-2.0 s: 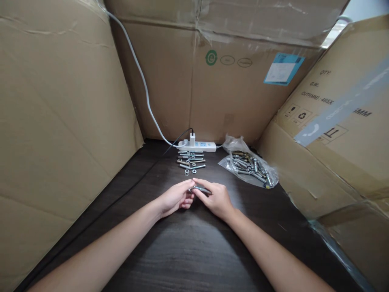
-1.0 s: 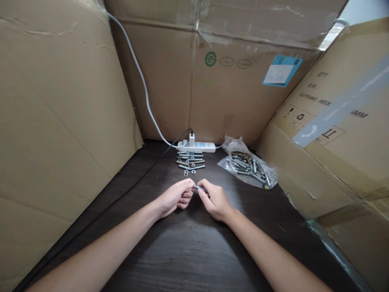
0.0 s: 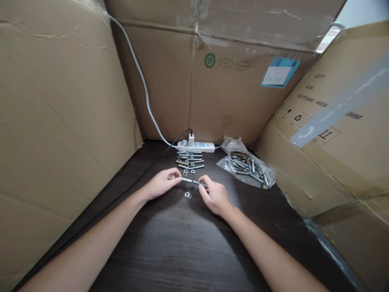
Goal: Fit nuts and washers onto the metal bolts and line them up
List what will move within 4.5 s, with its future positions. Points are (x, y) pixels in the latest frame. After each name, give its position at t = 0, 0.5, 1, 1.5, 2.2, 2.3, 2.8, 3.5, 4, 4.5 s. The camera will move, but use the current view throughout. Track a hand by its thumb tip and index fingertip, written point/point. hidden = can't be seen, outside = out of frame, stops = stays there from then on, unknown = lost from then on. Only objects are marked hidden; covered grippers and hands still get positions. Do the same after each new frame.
silver metal bolt: (199, 184) (196, 175) (195, 173) (195, 174) (196, 174) hidden hidden hidden hidden hidden
metal bolt sleeve: (187, 180) (182, 174) (184, 172) hidden hidden hidden hidden hidden hidden hidden
left hand: (184, 179)/(182, 182) (178, 176)/(177, 174) (180, 174)/(180, 172) (182, 177)/(186, 177) (179, 179)/(189, 178) (174, 180)/(183, 180) (177, 181)/(184, 181) (181, 187)/(193, 181) (178, 184)/(185, 180) (177, 181)/(182, 179)
right hand: (201, 186)/(198, 184) (201, 177)/(198, 176) (199, 175)/(196, 173) (201, 175)/(197, 174) (203, 175)/(197, 173) (200, 179)/(194, 179) (196, 182)/(194, 183) (195, 182)/(191, 180) (198, 178)/(194, 177) (199, 178)/(195, 176)

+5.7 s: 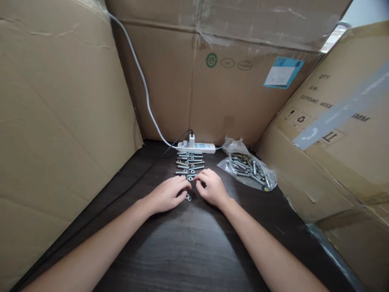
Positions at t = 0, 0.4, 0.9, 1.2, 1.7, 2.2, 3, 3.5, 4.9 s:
silver metal bolt: hidden hidden (242, 174) (243, 173) (201, 190) (198, 191) (202, 190) stops
left hand: (185, 191)/(190, 193) (183, 188)/(187, 191) (182, 188)/(187, 191) (183, 188)/(187, 191) (192, 190)/(195, 189) (192, 187)/(193, 191) (187, 192)/(196, 189) (184, 195)/(192, 195) (190, 192)/(198, 190)
right hand: (197, 181)/(193, 183) (243, 173)/(241, 168) (240, 176)/(239, 174) (242, 174)/(243, 171) (200, 193)/(195, 189) (197, 193)/(192, 192) (199, 193)/(196, 191) stops

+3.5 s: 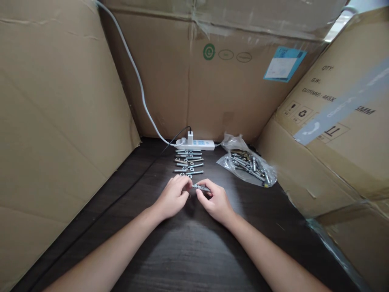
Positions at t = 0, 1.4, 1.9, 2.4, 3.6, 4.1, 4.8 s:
silver metal bolt: (202, 188) (204, 188) (203, 188) (201, 188) (216, 181) (215, 181) (203, 189)
left hand: (184, 194)/(191, 193) (189, 191)/(197, 188) (195, 190)/(198, 189) (194, 187)/(193, 189) (216, 220)/(214, 219) (213, 214)/(211, 220) (194, 183)/(194, 191)
right hand: (199, 192)/(196, 189) (200, 192)/(198, 189) (200, 193)/(198, 189) (199, 192)/(195, 184) (210, 178)/(208, 175) (208, 179)/(206, 176) (197, 193)/(193, 186)

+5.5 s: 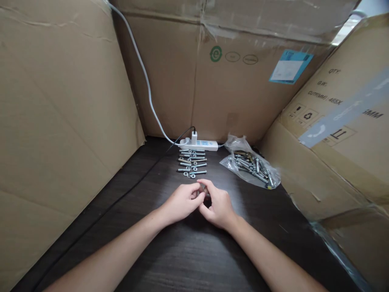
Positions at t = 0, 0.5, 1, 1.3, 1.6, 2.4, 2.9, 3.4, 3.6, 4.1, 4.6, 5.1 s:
silver metal bolt: (204, 191) (200, 182) (202, 181) (198, 179) (197, 177) (199, 177) hidden hidden hidden (201, 175) stops
pair of metal ring washers: (190, 194) (190, 194) (190, 194) (190, 194) (190, 194) (190, 194) (190, 194) (190, 194) (190, 194) (191, 194) (198, 196) (229, 199)
left hand: (207, 194)/(204, 201) (180, 178)/(181, 178) (180, 178)/(183, 176) (182, 177)/(184, 178) (182, 176)/(186, 175) (188, 183)/(197, 180) (182, 180)/(187, 180) (181, 182)/(186, 183) (181, 181)/(187, 182) (184, 185)/(187, 189) stops
right hand: (200, 202)/(197, 183) (206, 186)/(197, 183) (210, 183)/(204, 181) (205, 181)/(202, 180) (201, 178)/(201, 178) (201, 179)/(199, 177) (194, 188)/(190, 184) (197, 184)/(194, 182) (197, 184)/(193, 181) (194, 197)/(192, 195) (198, 199)/(196, 196) (241, 186)/(238, 186)

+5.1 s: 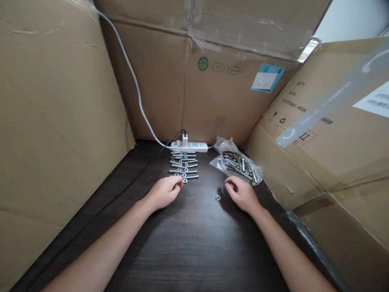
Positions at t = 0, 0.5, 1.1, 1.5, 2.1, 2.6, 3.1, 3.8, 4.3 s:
silver metal bolt: hidden (237, 170) (194, 180) (196, 190) (199, 197) (200, 195) (203, 194) (202, 196) (202, 198)
left hand: (177, 186)/(181, 191) (177, 185)/(181, 190) (184, 181)/(187, 175) (191, 191)/(194, 189) (193, 191)/(189, 202) (188, 197)/(195, 199) (190, 198)/(200, 194) (197, 191)/(194, 197) (195, 189)/(193, 200)
right hand: (229, 185)/(226, 185) (236, 171)/(236, 169) (203, 183)/(202, 185) (201, 190)/(199, 194) (195, 199)/(192, 197) (197, 197)/(196, 195) (199, 197)/(197, 195) (198, 199)/(196, 198) (197, 200)/(195, 200)

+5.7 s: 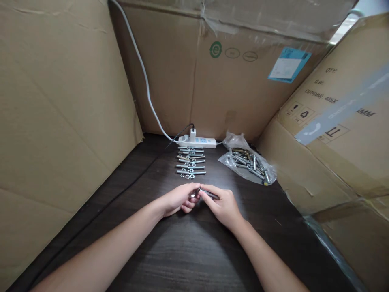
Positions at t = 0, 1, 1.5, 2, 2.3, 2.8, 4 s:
silver metal bolt: (209, 194) (210, 195) (211, 195) (206, 186) (194, 182) (196, 179) (200, 179)
small metal nut: (193, 195) hidden hidden hidden hidden hidden (189, 183)
left hand: (202, 184)/(198, 195) (207, 193)/(205, 200) (203, 192)/(201, 199) (180, 179)/(178, 181) (178, 179)/(180, 178) (181, 178)/(183, 177) (183, 182)/(192, 182)
right hand: (202, 195)/(197, 187) (202, 194)/(199, 185) (205, 191)/(204, 181) (208, 189)/(203, 186) (197, 184)/(194, 182) (196, 181)/(194, 180) (228, 193)/(222, 191)

